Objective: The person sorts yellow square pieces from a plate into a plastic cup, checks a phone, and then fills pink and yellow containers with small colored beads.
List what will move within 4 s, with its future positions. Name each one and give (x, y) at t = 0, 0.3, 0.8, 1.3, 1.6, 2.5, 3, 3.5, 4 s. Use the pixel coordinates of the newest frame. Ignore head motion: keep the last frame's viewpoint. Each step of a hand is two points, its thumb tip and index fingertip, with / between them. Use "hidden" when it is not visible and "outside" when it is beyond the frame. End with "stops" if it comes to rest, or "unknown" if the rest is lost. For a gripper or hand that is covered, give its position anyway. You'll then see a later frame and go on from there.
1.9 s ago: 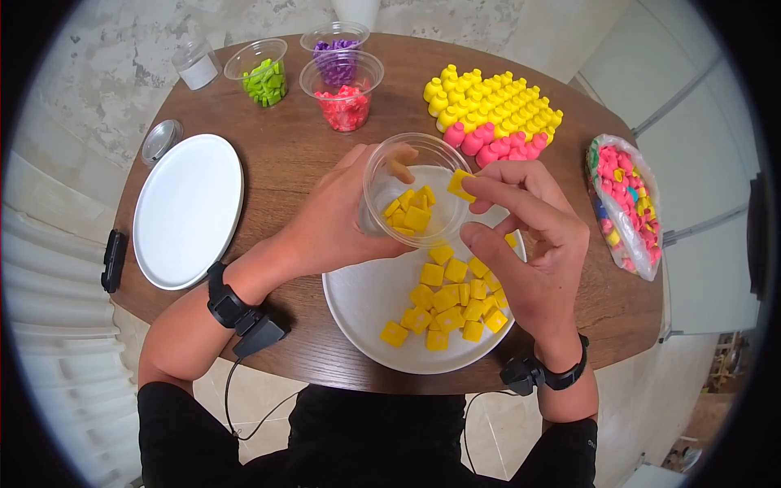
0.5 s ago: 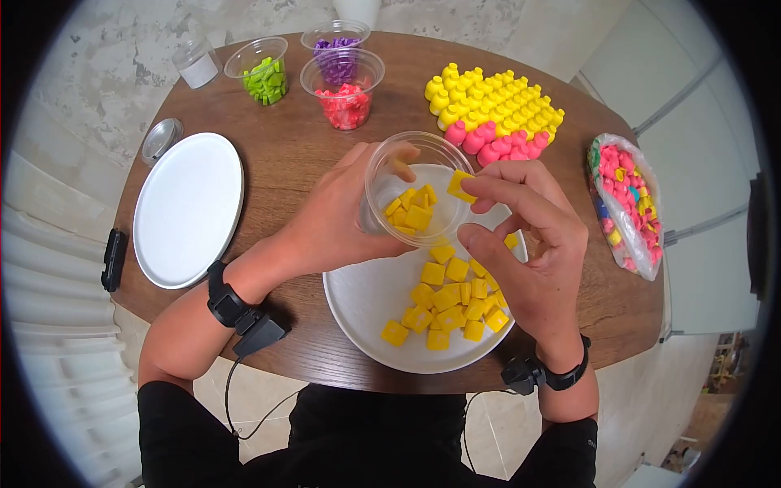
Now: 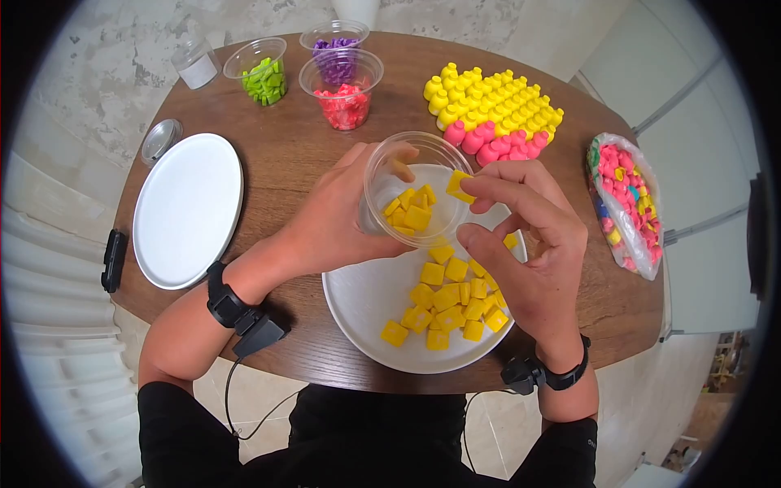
clear plastic cup with yellow pieces: (414, 192) (414, 191) (414, 192) (413, 191) (399, 188) (393, 176) (414, 181) (406, 171) (404, 161)
yellow square piece: (441, 251) (441, 251) (441, 251) (441, 251) (438, 248) (434, 243) (441, 246) (437, 233) (436, 230)
left hand: (400, 246)/(409, 149) (400, 246)/(409, 148) (403, 246)/(411, 149) (402, 247)/(409, 150) (396, 237)/(400, 150) (387, 224)/(392, 135) (418, 228)/(414, 145) (409, 219)/(402, 137) (410, 212)/(403, 137)

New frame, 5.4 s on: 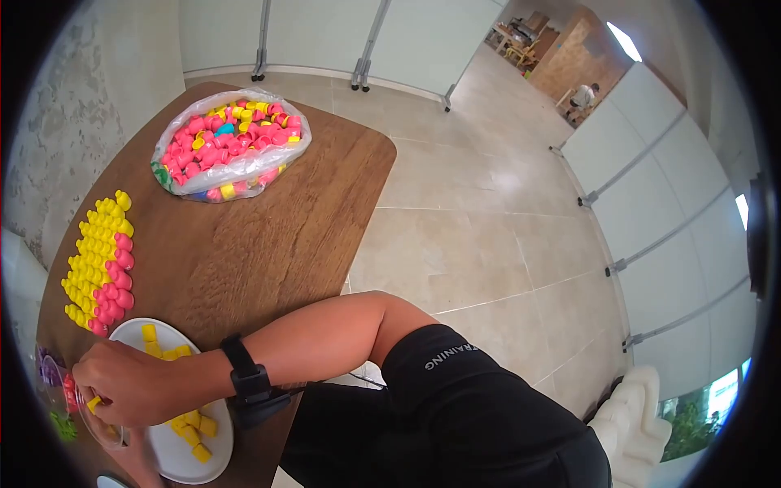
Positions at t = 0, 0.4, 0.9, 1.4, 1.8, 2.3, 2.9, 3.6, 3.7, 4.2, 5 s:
clear plastic cup with yellow pieces: (105, 410) (102, 410) (107, 413) (119, 403) (116, 400) (116, 398) (116, 399) (116, 401) (116, 401) (118, 401) (115, 415)
yellow square piece: (94, 403) (89, 399) (94, 404) (109, 405) (106, 399) (107, 399) (108, 403) (107, 402) (107, 402) (110, 402) (104, 421)
left hand: (127, 417)/(86, 396) (126, 421)/(87, 395) (130, 417)/(85, 398) (154, 422)/(101, 395) (152, 423)/(100, 396) (151, 422)/(100, 395) (152, 424)/(100, 397) (152, 424)/(98, 398) (151, 423)/(98, 399) (149, 418)/(96, 394) (141, 416)/(95, 392)
right hand: (107, 409)/(106, 400) (96, 395)/(97, 387) (105, 409)/(102, 398) (120, 416)/(106, 402) (114, 408)/(103, 397) (115, 407)/(103, 395) (116, 411)/(104, 399) (118, 411)/(104, 399) (117, 410)/(104, 399) (121, 405)/(106, 398) (114, 417)/(110, 408)

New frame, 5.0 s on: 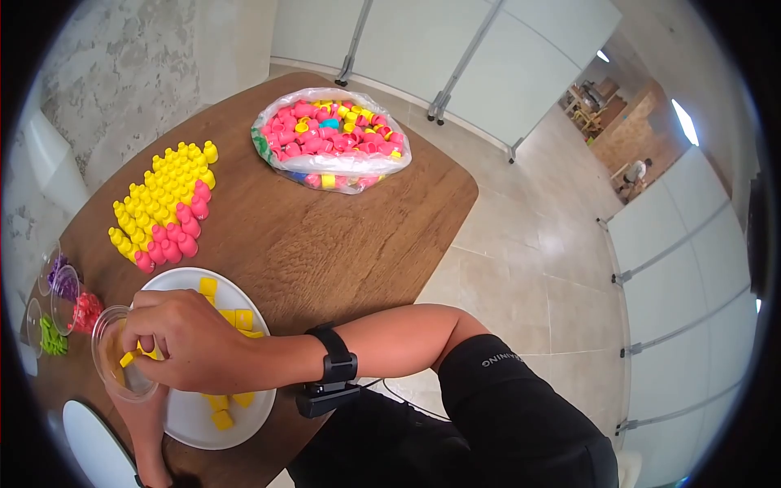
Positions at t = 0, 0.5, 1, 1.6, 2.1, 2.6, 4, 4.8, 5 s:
clear plastic cup with yellow pieces: (129, 354) (130, 354) (129, 354) (128, 354) (130, 352) (145, 342) (140, 343) stops
yellow square piece: (200, 369) (200, 369) (200, 369) (200, 369) (200, 369) (200, 369) (197, 365) (169, 320) (151, 308)
left hand: (160, 365)/(115, 323) (161, 367)/(113, 324) (162, 366)/(113, 323) (160, 365)/(111, 323) (165, 363)/(117, 322) (177, 375)/(123, 326) (170, 369)/(119, 329) stops
right hand: (143, 358)/(143, 348) (143, 358)/(145, 350) (144, 359)/(140, 348) (143, 359)/(139, 350) (141, 365)/(134, 350) (149, 359)/(130, 341) (191, 371)/(193, 355) (167, 337)/(170, 328) (149, 326)/(147, 312)

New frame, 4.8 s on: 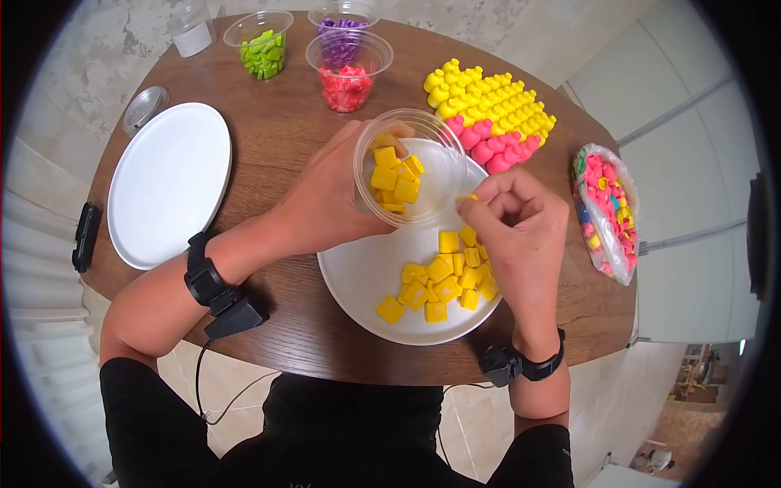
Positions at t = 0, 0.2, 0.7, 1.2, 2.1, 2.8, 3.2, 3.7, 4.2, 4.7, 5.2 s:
clear plastic cup with yellow pieces: (406, 170) (408, 170) (408, 173) (410, 173) (410, 172) (411, 173) (410, 173) (410, 175) (393, 173) (360, 157) (360, 156)
yellow square piece: (467, 199) (497, 184) (467, 183) hidden hidden hidden hidden hidden hidden hidden hidden
yellow square piece: (448, 242) (448, 242) (448, 242) (448, 242) (451, 241) (499, 172) (495, 165) (442, 156) hidden hidden hidden
yellow square piece: hidden (481, 220) (481, 220) (481, 220) (481, 220) (481, 220) (485, 217) (490, 214) (493, 211) hidden hidden
left hand: (398, 220)/(404, 139) (399, 220)/(404, 140) (398, 226)/(407, 139) (399, 223)/(407, 140) (402, 224)/(409, 145) (399, 223)/(408, 140) (400, 226)/(409, 140) (400, 228)/(409, 141) (387, 215)/(404, 133) (359, 205)/(368, 117) (357, 202)/(364, 118)
right hand: (459, 209)/(472, 208) (487, 193)/(503, 187) (467, 211)/(480, 185) (472, 204)/(474, 188) (451, 244)/(457, 234) (507, 192)/(507, 187) (505, 202)/(502, 180) (467, 212)/(468, 174) (491, 205)/(497, 205) (467, 233)/(484, 232) (472, 225)/(482, 226)

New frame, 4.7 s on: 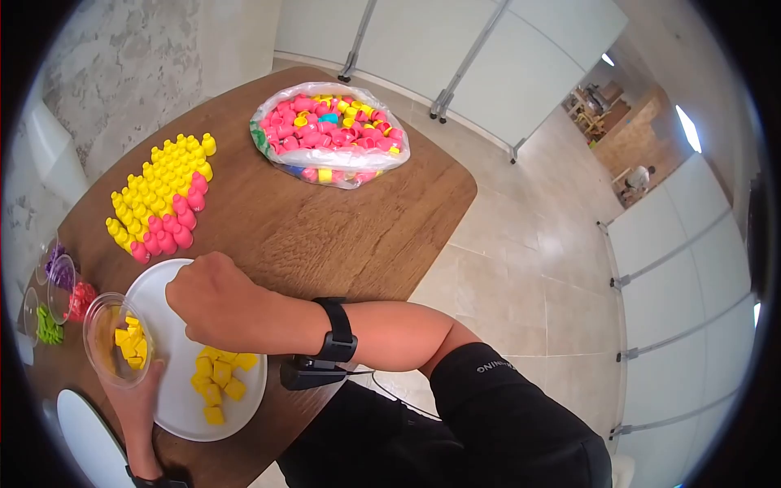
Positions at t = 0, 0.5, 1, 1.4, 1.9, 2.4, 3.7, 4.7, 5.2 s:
clear plastic cup with yellow pieces: (121, 340) (123, 337) (124, 337) (130, 333) (134, 323) stops
yellow square piece: hidden hidden hidden (215, 295) (196, 284) (126, 319) (119, 312) hidden hidden
left hand: (151, 364)/(100, 313) (149, 363)/(102, 313) (153, 360)/(103, 310) (162, 355)/(107, 306) (163, 356)/(110, 306) stops
right hand: (197, 317)/(199, 308) (193, 309)/(193, 306) (199, 300)/(204, 299) (208, 308)/(212, 294) (190, 281)/(195, 278) (146, 339)/(121, 327) (140, 344)/(113, 319) unknown

